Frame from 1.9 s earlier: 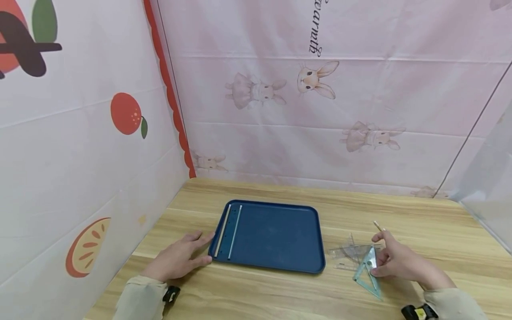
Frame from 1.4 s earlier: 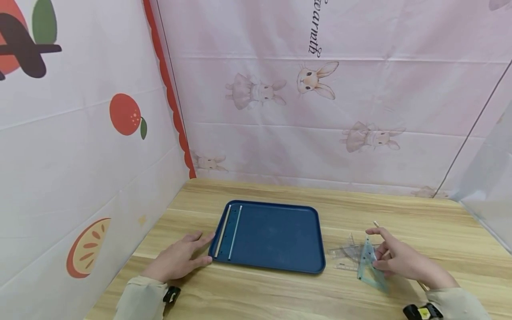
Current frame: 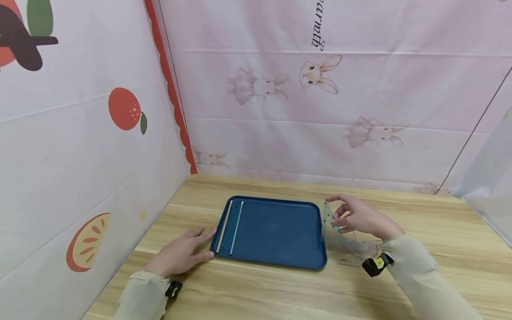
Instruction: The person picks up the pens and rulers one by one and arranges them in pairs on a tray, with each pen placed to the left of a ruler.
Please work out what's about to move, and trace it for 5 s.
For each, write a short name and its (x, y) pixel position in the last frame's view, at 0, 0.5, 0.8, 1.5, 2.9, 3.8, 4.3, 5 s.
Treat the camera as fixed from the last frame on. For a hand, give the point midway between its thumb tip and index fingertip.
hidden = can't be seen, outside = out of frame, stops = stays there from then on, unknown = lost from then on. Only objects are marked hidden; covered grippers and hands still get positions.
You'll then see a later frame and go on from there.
teal transparent set square: (330, 224) (313, 223) (304, 222) (283, 222) (254, 230) (248, 233) stops
right hand: (323, 211) (305, 207) (296, 206) (276, 208) (249, 218) (244, 223) stops

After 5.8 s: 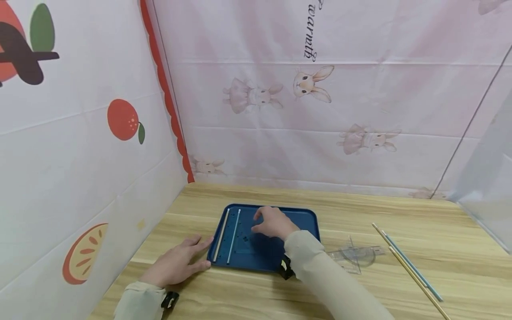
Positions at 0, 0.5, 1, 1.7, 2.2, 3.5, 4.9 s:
right hand: (249, 225) (276, 219) (302, 223) (342, 232) (370, 240) (397, 262) unknown

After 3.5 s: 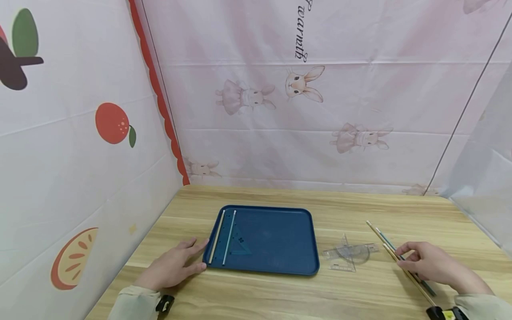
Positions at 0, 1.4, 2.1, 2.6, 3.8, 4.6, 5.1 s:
wooden pencil: (411, 277) hidden (371, 252) (329, 238) (271, 232) (256, 236) (250, 239)

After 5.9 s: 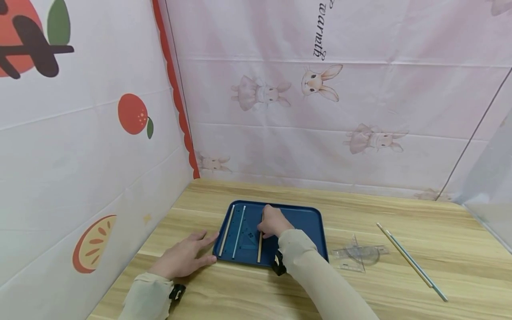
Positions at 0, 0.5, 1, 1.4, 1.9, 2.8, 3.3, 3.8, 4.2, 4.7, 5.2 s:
right hand: (256, 225) (256, 225) (255, 225) (255, 222) (260, 217) (279, 216) (298, 218) (311, 224) (324, 225) (342, 231) (351, 237)

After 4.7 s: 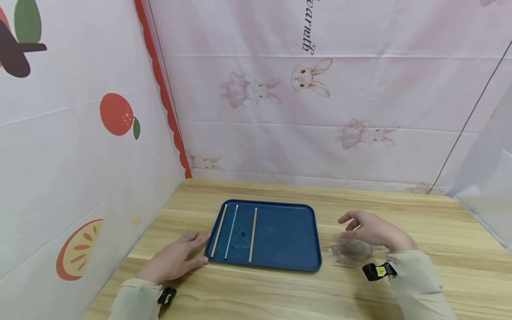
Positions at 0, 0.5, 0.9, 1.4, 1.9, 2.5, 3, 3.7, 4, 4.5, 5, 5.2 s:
clear plastic protractor: (356, 251) (356, 251) (356, 251) (353, 250) (353, 249) (353, 249) (353, 248) (351, 247) (350, 244) (349, 242) stops
right hand: (334, 229) (344, 234) (348, 241) (350, 248) (352, 248) (351, 247) (349, 247) (348, 243) (348, 241) (346, 236) stops

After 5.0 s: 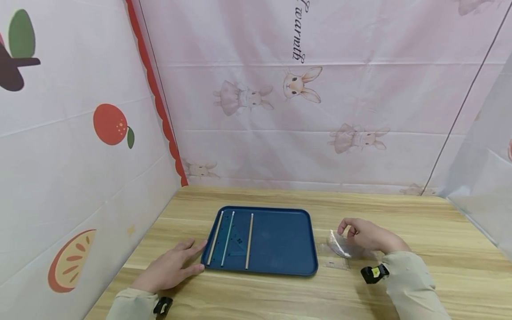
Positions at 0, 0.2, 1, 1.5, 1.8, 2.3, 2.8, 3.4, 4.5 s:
clear plastic protractor: (341, 244) (339, 242) (336, 233) (331, 230) (329, 227) (321, 227) (313, 229) (306, 230) (279, 230)
right hand: (343, 236) (341, 235) (335, 228) (330, 222) (327, 216) (319, 216) (313, 217) (306, 216) (276, 220)

